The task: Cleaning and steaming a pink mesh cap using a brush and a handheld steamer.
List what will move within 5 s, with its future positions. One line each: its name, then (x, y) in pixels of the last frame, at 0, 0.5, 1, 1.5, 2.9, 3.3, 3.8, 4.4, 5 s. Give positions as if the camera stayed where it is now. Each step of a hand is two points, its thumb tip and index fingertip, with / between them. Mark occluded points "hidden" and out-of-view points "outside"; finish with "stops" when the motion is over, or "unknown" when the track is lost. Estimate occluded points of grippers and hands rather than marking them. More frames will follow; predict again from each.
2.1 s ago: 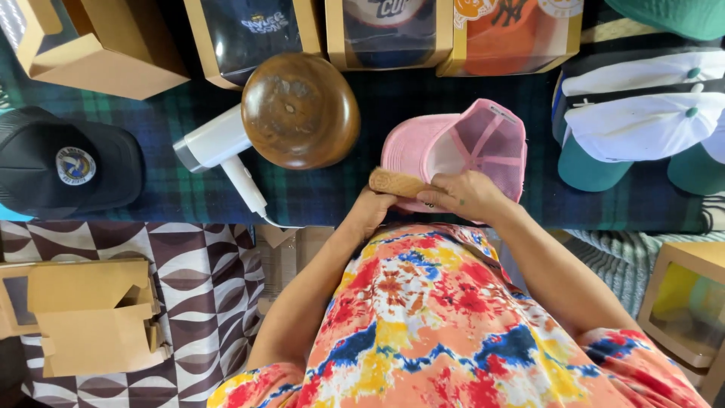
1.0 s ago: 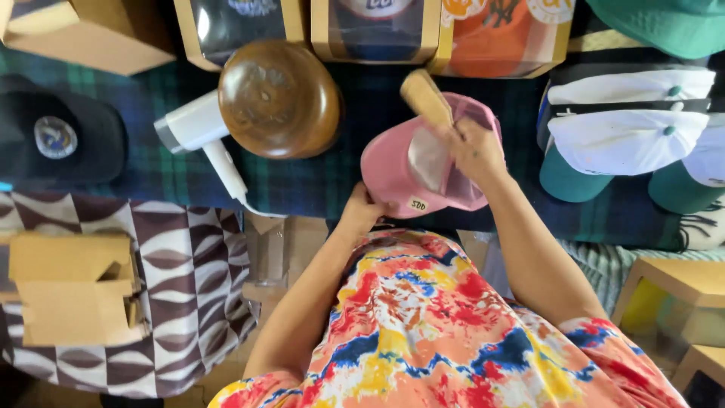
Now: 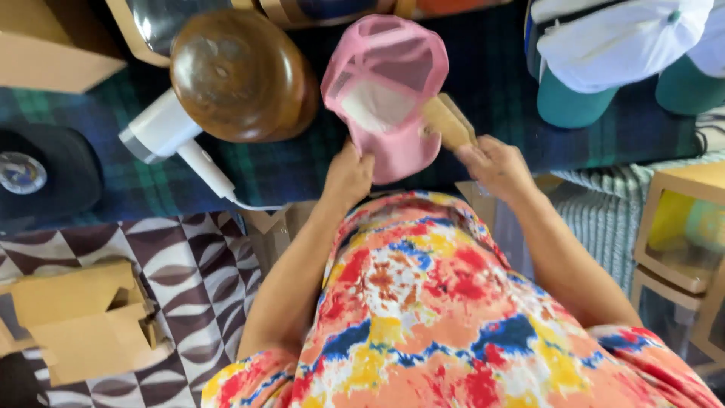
pink mesh cap: (385, 96) (407, 98) (390, 97) (383, 95) (407, 110) (402, 106) (404, 113) (402, 116) (398, 110)
wooden cleaning brush: (451, 125) (404, 179) (431, 155) (472, 139) (442, 98) (414, 101) (379, 127) (416, 136) (385, 139)
left hand: (364, 160)/(362, 158) (380, 153)/(368, 155) (367, 151)/(360, 149) (364, 151)/(361, 153) (376, 160)/(370, 164) (374, 164)/(373, 166) (364, 172)/(362, 164) (367, 167)/(365, 165) (359, 159)/(357, 160)
right hand: (461, 149)/(476, 164) (421, 193)/(446, 192) (443, 171)/(468, 175) (481, 158)/(501, 168) (454, 131)/(454, 114) (434, 127)/(430, 114) (409, 155)/(404, 141) (434, 165)/(433, 148) (407, 165)/(403, 153)

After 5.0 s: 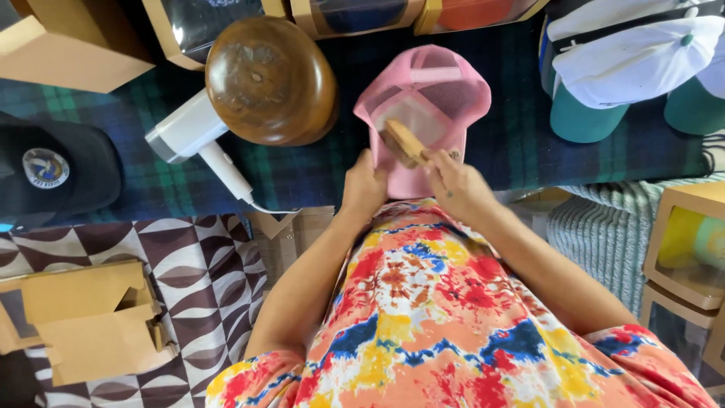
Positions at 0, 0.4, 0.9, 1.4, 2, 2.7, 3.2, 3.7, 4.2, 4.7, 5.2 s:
pink mesh cap: (420, 117) (423, 136) (437, 134) (428, 130) (418, 136) (427, 123) (418, 125) (425, 124) (415, 122) (414, 123) (416, 132)
wooden cleaning brush: (407, 144) (429, 130) (474, 117) (414, 152) (416, 148) (398, 146) (433, 153) (454, 115) (457, 117) (418, 155) (454, 120)
left hand: (380, 163)/(377, 164) (387, 178)/(382, 178) (389, 178)/(382, 178) (382, 177)/(375, 176) (383, 179)/(379, 179) (387, 174)/(381, 170) (382, 175)/(376, 173) (380, 167)/(377, 163) (373, 117)/(370, 94) (371, 167)/(367, 167) (365, 164)/(356, 158)
right hand: (428, 171)/(424, 158) (459, 160)/(452, 151) (481, 137)/(487, 138) (466, 157)/(468, 148) (437, 154)/(434, 144) (414, 175)/(414, 158) (461, 179)/(456, 175) (467, 153)/(467, 134) (466, 144)/(473, 132) (431, 174)/(438, 171) (458, 142)/(470, 138)

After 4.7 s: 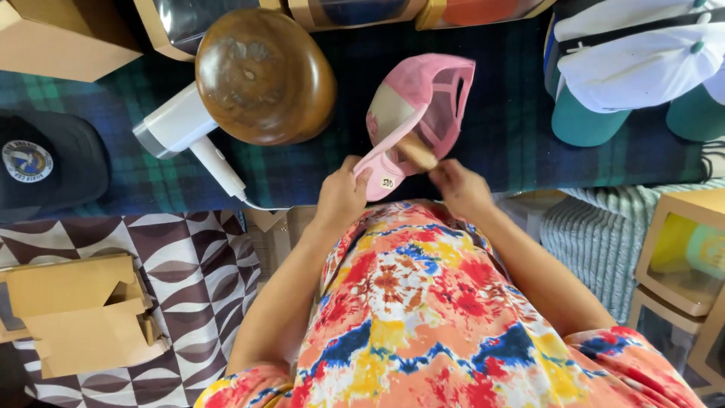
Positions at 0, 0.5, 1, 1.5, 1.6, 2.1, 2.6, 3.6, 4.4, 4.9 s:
pink mesh cap: (416, 122) (418, 133) (426, 134) (421, 123) (412, 127) (418, 126) (415, 131) (419, 132) stops
wooden cleaning brush: (418, 153) (456, 119) (425, 151) (407, 165) (452, 151) (469, 124) (409, 162) (471, 134) (476, 124) (458, 155)
left hand: (369, 167)/(365, 166) (364, 164)/(354, 157) (371, 161)/(363, 159) (361, 151)/(352, 146) (353, 151)/(345, 147) (364, 154)/(354, 148) (361, 158)/(352, 153) (360, 156)/(350, 154) (361, 157)/(352, 151) (376, 127)/(375, 110)
right hand: (430, 174)/(437, 170) (459, 142)/(472, 137) (432, 172)/(446, 166) (427, 191)/(435, 182) (467, 179)/(476, 175) (476, 154)/(490, 152) (430, 186)/(446, 188) (476, 163)/(491, 165) (478, 148)/(498, 154) (477, 177)/(489, 172)

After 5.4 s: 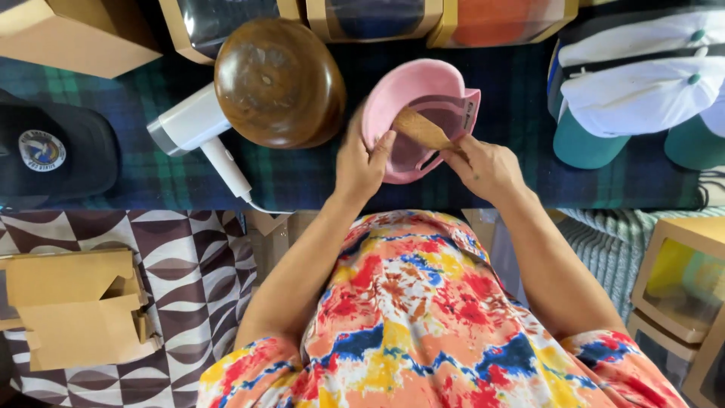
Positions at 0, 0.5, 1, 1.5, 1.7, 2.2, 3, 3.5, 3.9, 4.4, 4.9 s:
pink mesh cap: (419, 118) (434, 119) (457, 107) (454, 124) (459, 116) (458, 132) (454, 128) (461, 128) (457, 132) (454, 120) (454, 128)
wooden cleaning brush: (424, 130) (431, 128) (448, 125) (412, 186) (463, 145) (422, 197) (448, 144) (450, 178) (411, 188) (465, 151) (407, 184)
left hand: (390, 131)/(368, 103) (403, 115)/(398, 102) (438, 83)/(438, 80) (446, 83)/(440, 84) (441, 93)/(440, 94) (443, 107)/(444, 107) (436, 105)/(434, 105) (453, 116)/(450, 116) (451, 109)/(446, 114) (442, 104)/(440, 107) (431, 105)/(430, 109)
right hand: (443, 155)/(458, 149) (439, 154)/(450, 154) (457, 153)/(467, 153) (434, 204)/(446, 202) (471, 177)/(486, 182) (446, 217)/(455, 215) (461, 167)/(472, 171) (464, 206)/(477, 206) (435, 207)/(449, 204) (471, 182)/(484, 188) (428, 201)/(440, 196)

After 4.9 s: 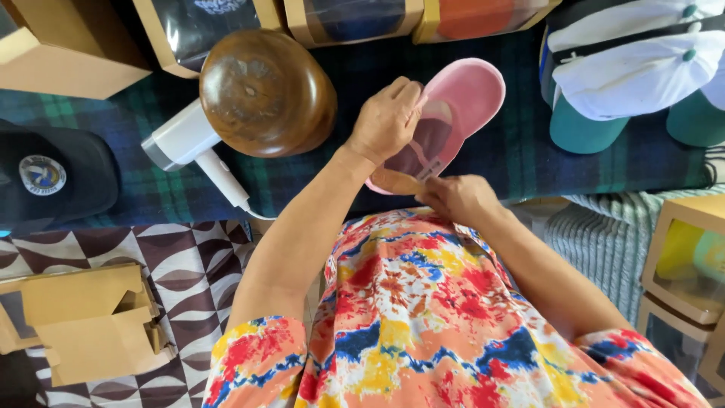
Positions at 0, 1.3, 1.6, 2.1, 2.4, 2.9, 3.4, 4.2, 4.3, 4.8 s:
pink mesh cap: (439, 125) (440, 129) (440, 125) (444, 121) (444, 124) (428, 96) (421, 103) (412, 119) (421, 119) (416, 125)
wooden cleaning brush: (400, 182) (408, 189) (408, 188) (451, 127) (442, 142) (489, 120) (472, 119) (436, 117) (402, 148) (435, 140)
left hand: (414, 103)/(413, 107) (433, 111)/(428, 118) (425, 103)/(427, 108) (431, 102)/(432, 103) (427, 104)/(423, 110) (383, 127)/(359, 109) (364, 139)/(354, 129) (389, 176)/(381, 168) (397, 174)/(388, 166) (395, 177)/(384, 171)
right hand: (422, 198)/(434, 192) (431, 207)/(447, 200) (429, 202)/(448, 203) (456, 147)/(470, 159) (457, 171)/(466, 172) (499, 158)/(501, 163) (487, 154)/(498, 142) (453, 153)/(450, 129) (421, 173)/(415, 157) (456, 172)/(447, 155)

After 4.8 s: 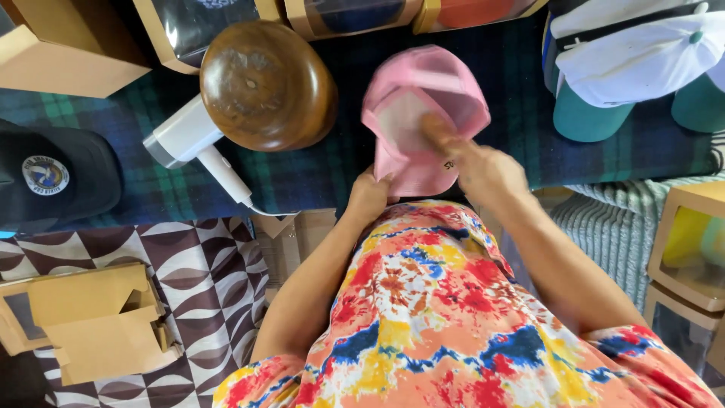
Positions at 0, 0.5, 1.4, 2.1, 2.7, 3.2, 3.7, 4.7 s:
pink mesh cap: (423, 119) (436, 123) (431, 128) (433, 139) (429, 121) (416, 141) (426, 129) (412, 129)
wooden cleaning brush: (442, 134) (439, 121) (434, 131) (452, 125) (407, 138) (442, 109) (409, 137) (420, 136)
left hand: (402, 172)/(391, 166) (402, 169)/(394, 166) (387, 168)/(382, 159) (387, 173)/(380, 164) (380, 166)/(377, 160) (364, 159)/(356, 149) (375, 159)/(366, 155) (374, 166)/(368, 162)
right hand: (464, 166)/(454, 149) (454, 160)/(461, 145) (463, 152)/(458, 141) (480, 140)/(483, 134) (423, 164)/(432, 153) (454, 138)/(467, 133) (432, 166)/(435, 157) (438, 166)/(449, 157)

